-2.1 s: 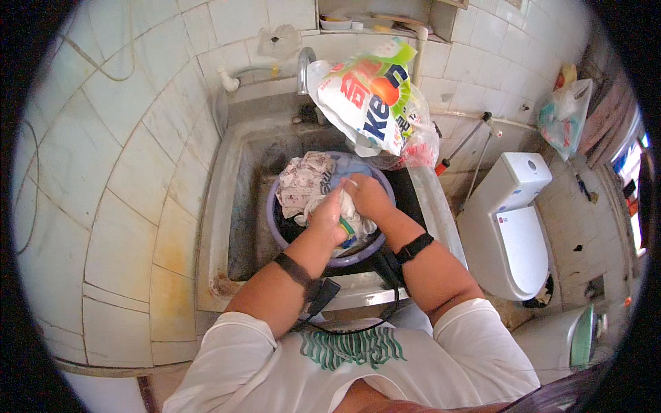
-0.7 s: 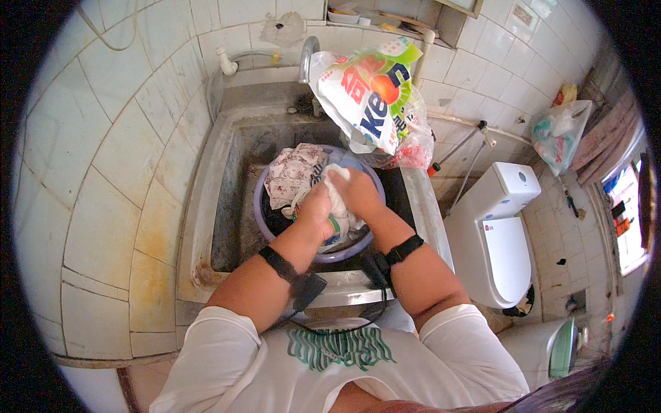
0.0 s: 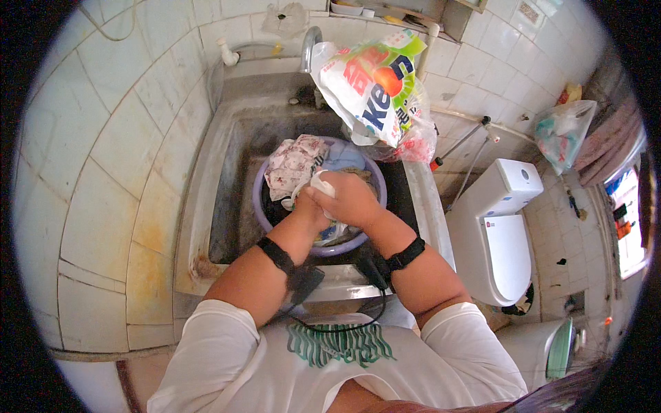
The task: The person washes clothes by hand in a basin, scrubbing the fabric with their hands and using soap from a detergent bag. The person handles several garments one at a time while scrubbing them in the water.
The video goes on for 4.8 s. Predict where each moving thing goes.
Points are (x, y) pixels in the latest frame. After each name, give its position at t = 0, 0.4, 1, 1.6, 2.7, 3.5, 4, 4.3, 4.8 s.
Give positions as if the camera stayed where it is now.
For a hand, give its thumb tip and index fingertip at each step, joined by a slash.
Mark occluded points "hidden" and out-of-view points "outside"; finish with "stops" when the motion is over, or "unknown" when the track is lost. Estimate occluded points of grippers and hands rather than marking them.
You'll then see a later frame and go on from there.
white garment with colorful print: (326, 206) (332, 206) (327, 206) (325, 196) (328, 195) (338, 210) (340, 207) (336, 195) (308, 177)
left hand: (316, 173)/(334, 173) (317, 163)/(337, 166) (322, 168)/(338, 171) (297, 142)/(306, 141) (301, 151)/(298, 148) (332, 161)/(348, 163) (343, 167)/(350, 167) (330, 171)/(334, 157) (275, 92)/(284, 81)
right hand: (316, 185)/(324, 178) (327, 173)/(336, 169) (319, 181)/(326, 176) (341, 175)/(344, 172) (335, 174)/(331, 159) (334, 162)/(338, 168) (347, 155)/(345, 163) (367, 142)/(353, 150) (378, 140)/(364, 151)

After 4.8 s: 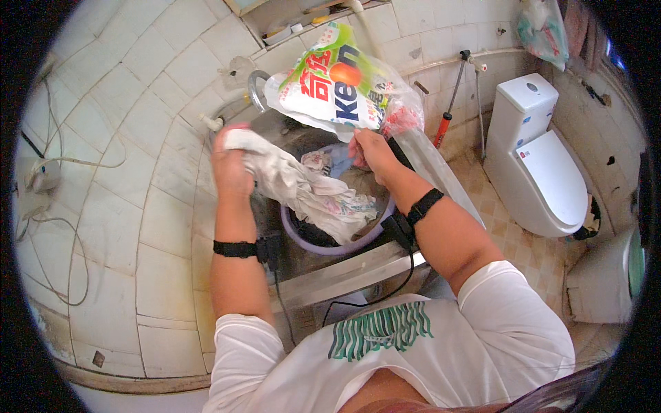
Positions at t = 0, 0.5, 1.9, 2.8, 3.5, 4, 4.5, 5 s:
white garment with colorful print: (308, 191) (331, 198) (346, 191) (353, 197) (352, 180) (346, 199) (362, 205) (338, 214)
left hand: (249, 141)/(251, 129) (366, 216)/(372, 196) (328, 164)/(337, 169) (335, 167)/(350, 163) (365, 181)/(349, 164) (316, 177)/(321, 161) (336, 182)/(346, 207) (324, 181)/(333, 174)
right hand: (357, 132)/(351, 147) (359, 130)/(354, 147) (341, 150)/(339, 153) (340, 162)/(345, 163) (352, 129)/(350, 138) (372, 196)/(362, 191) (372, 195)/(363, 195) (317, 201)/(315, 196)

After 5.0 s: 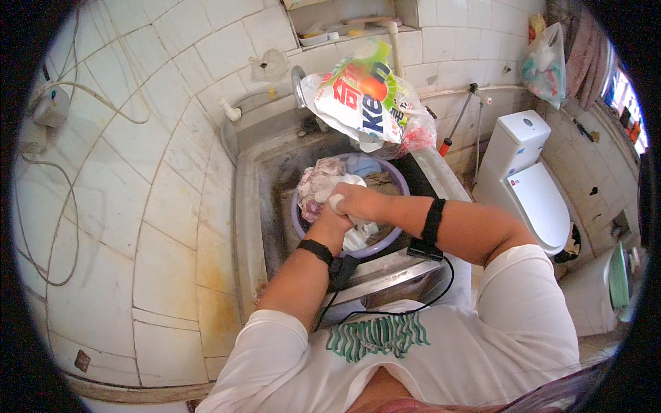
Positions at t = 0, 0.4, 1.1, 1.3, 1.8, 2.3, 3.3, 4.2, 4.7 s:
white garment with colorful print: (354, 219) (376, 203) (353, 219) (352, 226) (341, 222) (337, 225) (351, 218) (343, 224) (345, 214)
left hand: (338, 186)/(352, 180) (369, 189)/(375, 187) (336, 184)/(336, 189) (329, 182)/(330, 183) (329, 184)/(336, 182) (327, 192)/(327, 192) (324, 191)/(320, 190) stops
right hand: (340, 203)/(336, 198) (358, 180)/(364, 183) (348, 218)/(345, 197) (352, 222)/(344, 208) (395, 221)/(374, 199) (380, 217)/(371, 208) (400, 208)/(390, 199) (379, 229)/(367, 214) (398, 205)/(380, 199)

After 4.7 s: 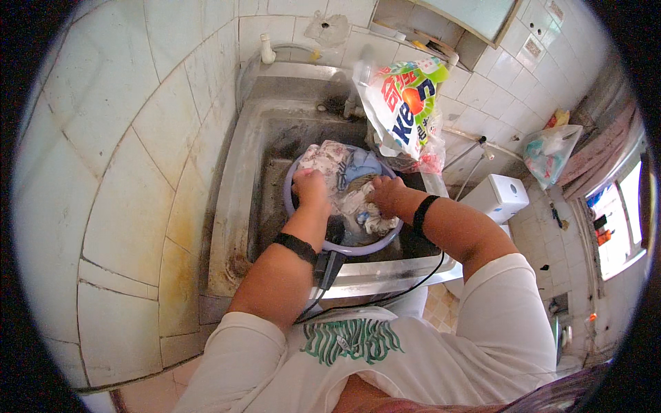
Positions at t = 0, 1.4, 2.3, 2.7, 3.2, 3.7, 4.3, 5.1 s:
white garment with colorful print: (365, 210) (403, 225) stops
black garment: (335, 229) (329, 225) (355, 173) (352, 164) (338, 178) (337, 188) (351, 179) (339, 185)
left hand: (317, 172)/(312, 170) (313, 168)/(304, 165) (345, 158)/(343, 158) (341, 185)/(330, 179) (324, 155)/(323, 161) (326, 152)/(336, 156) (339, 155)/(340, 170) (303, 160)/(304, 154)
right hand: (386, 215)/(370, 203) (324, 231)/(309, 218) (384, 126)/(380, 131) (383, 136)/(383, 130) (367, 199)/(361, 182) (360, 189)/(366, 190) (372, 136)/(370, 138) (368, 174)/(370, 180)

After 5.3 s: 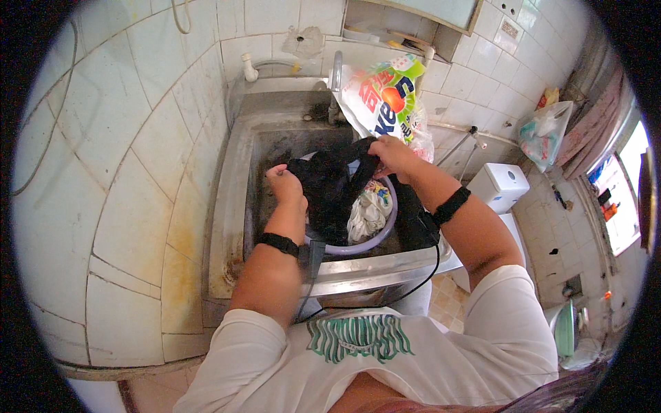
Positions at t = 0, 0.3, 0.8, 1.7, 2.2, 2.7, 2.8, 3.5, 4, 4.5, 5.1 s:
left hand: (287, 169)/(283, 162) (328, 178)/(321, 164) (333, 194)/(329, 195) (347, 192)/(336, 179) (322, 191)/(324, 181) (288, 177)/(292, 172) (289, 179)/(294, 173) (294, 180)/(293, 171) (344, 169)/(351, 173) (328, 172)/(333, 172) (323, 168)/(329, 169)
right hand: (368, 148)/(368, 155) (361, 119)/(358, 124) (370, 226)/(360, 212) (342, 160)/(344, 166) (387, 111)/(383, 121) (376, 190)/(374, 175) (366, 183)/(363, 166) (379, 152)/(377, 143) (356, 186)/(354, 168) (361, 168)/(361, 169) (342, 186)/(344, 182)

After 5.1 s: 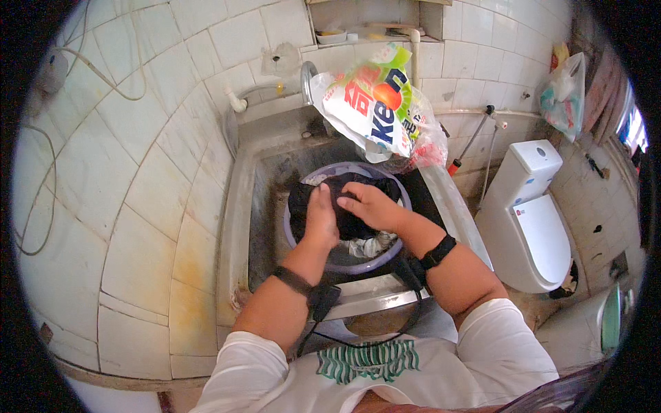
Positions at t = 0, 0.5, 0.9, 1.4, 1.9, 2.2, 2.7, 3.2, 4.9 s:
black garment: (341, 206) (339, 209) (344, 209) (345, 211) (336, 203) (338, 198) (334, 207) (315, 203) (339, 212)
left hand: (322, 185)/(331, 184) (334, 187)/(350, 188) (343, 191)/(355, 191) (333, 192)/(333, 193) (295, 178)/(300, 178) (296, 178)/(286, 169) (299, 187)/(298, 174) (188, 128)/(181, 114) (355, 190)/(360, 191)
right hand: (341, 202)/(345, 197) (347, 183)/(356, 190) (348, 186)/(354, 190) (354, 192)/(357, 186) (369, 200)/(368, 187) (377, 174)/(379, 157) (372, 173)/(368, 169) (380, 165)/(377, 163) (362, 175)/(361, 182)

